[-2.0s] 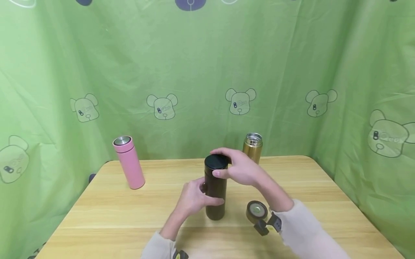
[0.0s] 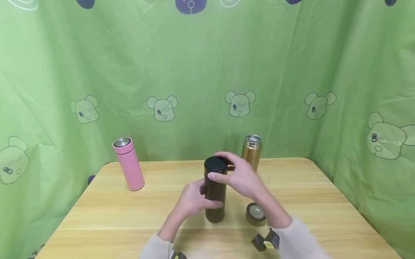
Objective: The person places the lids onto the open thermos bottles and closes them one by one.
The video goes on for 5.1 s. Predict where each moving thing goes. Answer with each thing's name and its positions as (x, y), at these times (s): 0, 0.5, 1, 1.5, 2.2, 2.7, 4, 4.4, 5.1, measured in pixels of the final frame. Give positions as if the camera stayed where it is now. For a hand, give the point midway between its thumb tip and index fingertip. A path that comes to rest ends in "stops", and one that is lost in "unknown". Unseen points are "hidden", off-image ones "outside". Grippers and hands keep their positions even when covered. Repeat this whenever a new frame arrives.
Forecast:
black thermos bottle: (215, 198) (215, 197) (213, 195) (185, 179) (158, 176) (157, 176) (161, 169) stops
black thermos lid: (216, 168) (216, 167) (213, 166) (179, 150) (149, 150) (149, 149) (155, 143) stops
left hand: (229, 193) (230, 193) (227, 191) (199, 174) (170, 170) (168, 170) (172, 165) (172, 168) (184, 181)
right hand: (222, 163) (233, 163) (243, 163) (243, 166) (246, 171) (249, 172) (252, 174) (257, 174) (257, 174)

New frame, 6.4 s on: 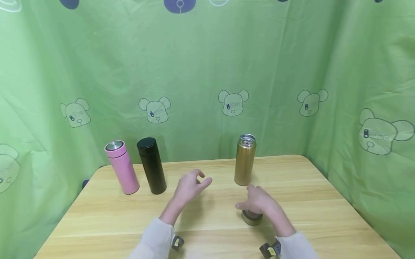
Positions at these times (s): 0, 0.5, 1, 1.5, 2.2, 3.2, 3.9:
gold thermos lid: (252, 217) (252, 215) (251, 210) (251, 199) (254, 196) stops
left hand: (218, 178) (222, 182) (222, 181) (225, 167) (244, 152) (258, 149) (255, 149)
right hand: (252, 195) (255, 208) (255, 206) (257, 199) (260, 197) stops

